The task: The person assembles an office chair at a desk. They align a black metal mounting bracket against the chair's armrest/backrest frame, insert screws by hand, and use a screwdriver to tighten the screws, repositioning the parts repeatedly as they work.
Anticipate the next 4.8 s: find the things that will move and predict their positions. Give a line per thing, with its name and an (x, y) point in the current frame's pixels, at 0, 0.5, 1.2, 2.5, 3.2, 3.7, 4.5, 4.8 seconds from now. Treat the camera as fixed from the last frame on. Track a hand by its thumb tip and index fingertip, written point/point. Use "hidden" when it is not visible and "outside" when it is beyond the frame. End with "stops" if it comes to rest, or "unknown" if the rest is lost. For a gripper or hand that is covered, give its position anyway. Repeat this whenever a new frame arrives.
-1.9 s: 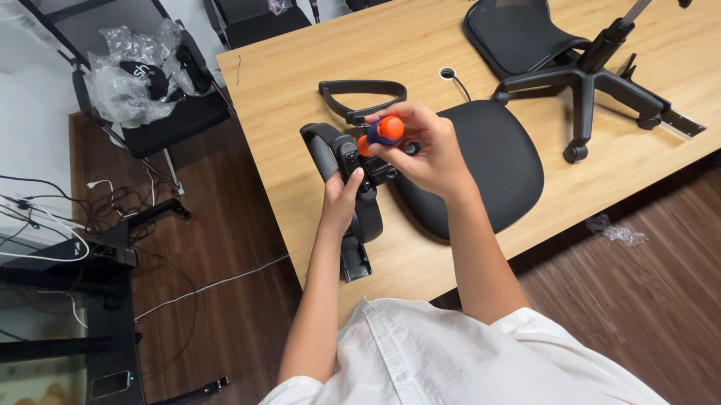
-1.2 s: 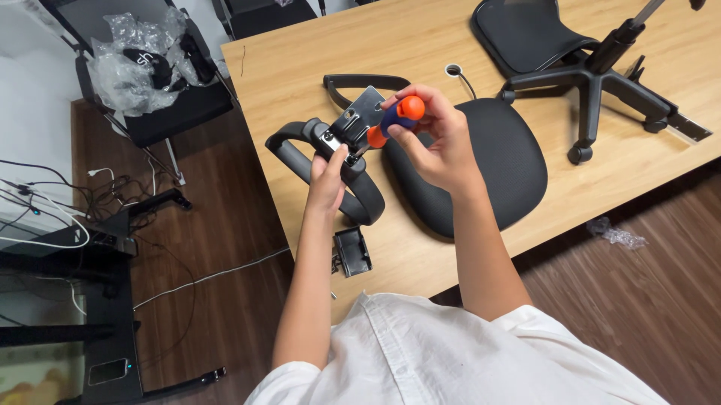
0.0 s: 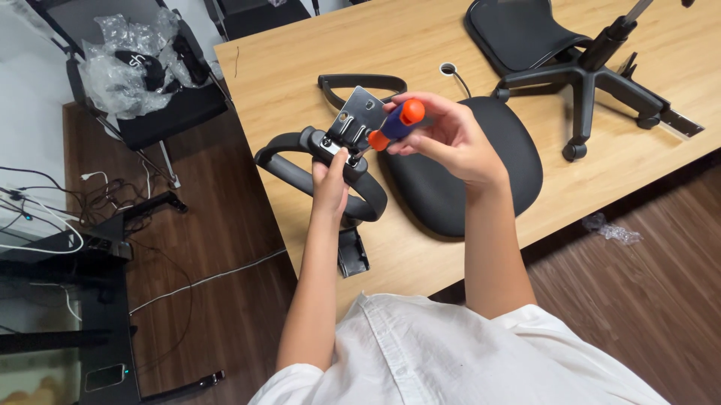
black loop armrest with metal bracket: (330, 151) (337, 151) (337, 150) (337, 150) (335, 152) (329, 154) (293, 146) (299, 149)
orange and blue screwdriver: (389, 132) (394, 131) (397, 140) (404, 138) (398, 140) (390, 143) (374, 169) (376, 178)
left hand: (344, 149)/(339, 141) (354, 153)/(348, 140) (355, 152)/(354, 142) (359, 154)/(354, 141) (354, 155)/(348, 144) (346, 155)/(340, 143) (319, 155)/(293, 149) (323, 160)/(301, 151)
right hand: (408, 142)/(397, 103) (384, 128)/(389, 91) (382, 133)/(393, 108) (395, 123)/(427, 106) (389, 137)/(417, 111) (411, 153)/(393, 126) (387, 180)/(384, 159) (388, 180)/(387, 171)

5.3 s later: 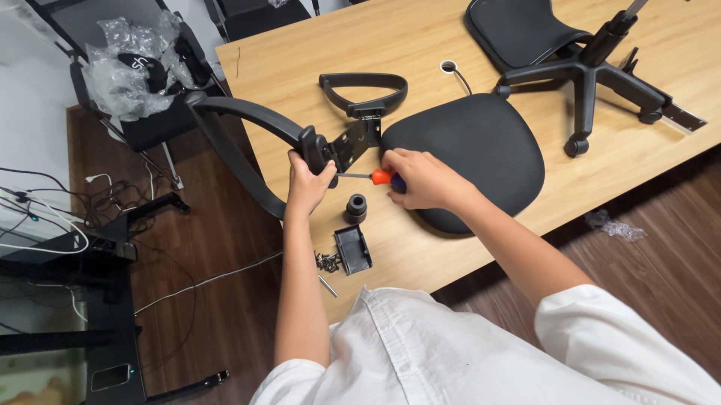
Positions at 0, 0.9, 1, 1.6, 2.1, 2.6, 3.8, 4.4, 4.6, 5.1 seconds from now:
black loop armrest with metal bracket: (311, 150) (316, 151) (319, 151) (319, 152) (319, 151) (325, 150) (327, 149) (308, 157) (308, 158) (304, 162)
orange and blue screwdriver: (381, 177) (387, 179) (388, 179) (388, 175) (393, 160) (391, 151) (393, 150) (384, 138) (382, 139) (353, 187)
left hand: (333, 163)/(310, 151) (338, 163)/(318, 151) (340, 164)/(318, 151) (340, 164)/(319, 155) (338, 165)/(319, 156) (345, 165)/(324, 154) (345, 165)/(320, 155) (312, 152)/(314, 144) (297, 138)/(309, 135) (272, 142)/(302, 139)
right hand: (387, 193)/(386, 170) (390, 194)/(394, 176) (399, 192)/(400, 172) (393, 186)/(394, 170) (403, 174)/(403, 157) (400, 161)/(396, 144) (403, 163)/(397, 147) (382, 153)/(385, 136) (378, 153)/(376, 144) (354, 196)/(353, 183)

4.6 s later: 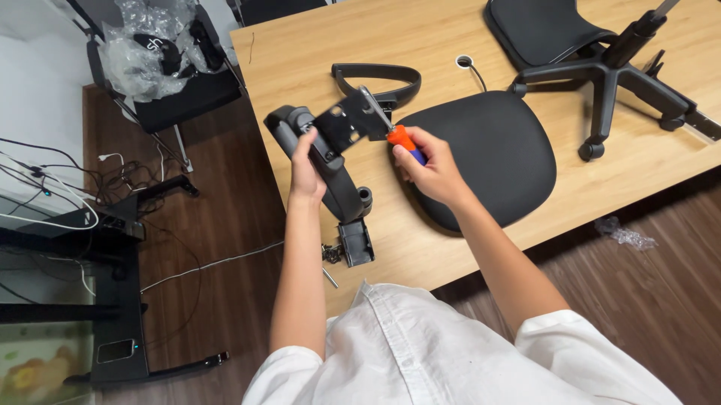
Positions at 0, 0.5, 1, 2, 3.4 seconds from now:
black loop armrest with metal bracket: (321, 150) (316, 153) (313, 154) (320, 118) (340, 138)
orange and blue screwdriver: (398, 135) (365, 181) (403, 167) (395, 212) (391, 218)
left hand: (311, 129)/(324, 127) (287, 131)/(316, 130) (298, 128)/(308, 127) (332, 107)/(328, 105) (345, 167)/(339, 139)
right hand: (393, 149)/(390, 139) (365, 190)/(365, 177) (403, 176)/(399, 175) (390, 215)/(395, 209) (394, 183)/(391, 179)

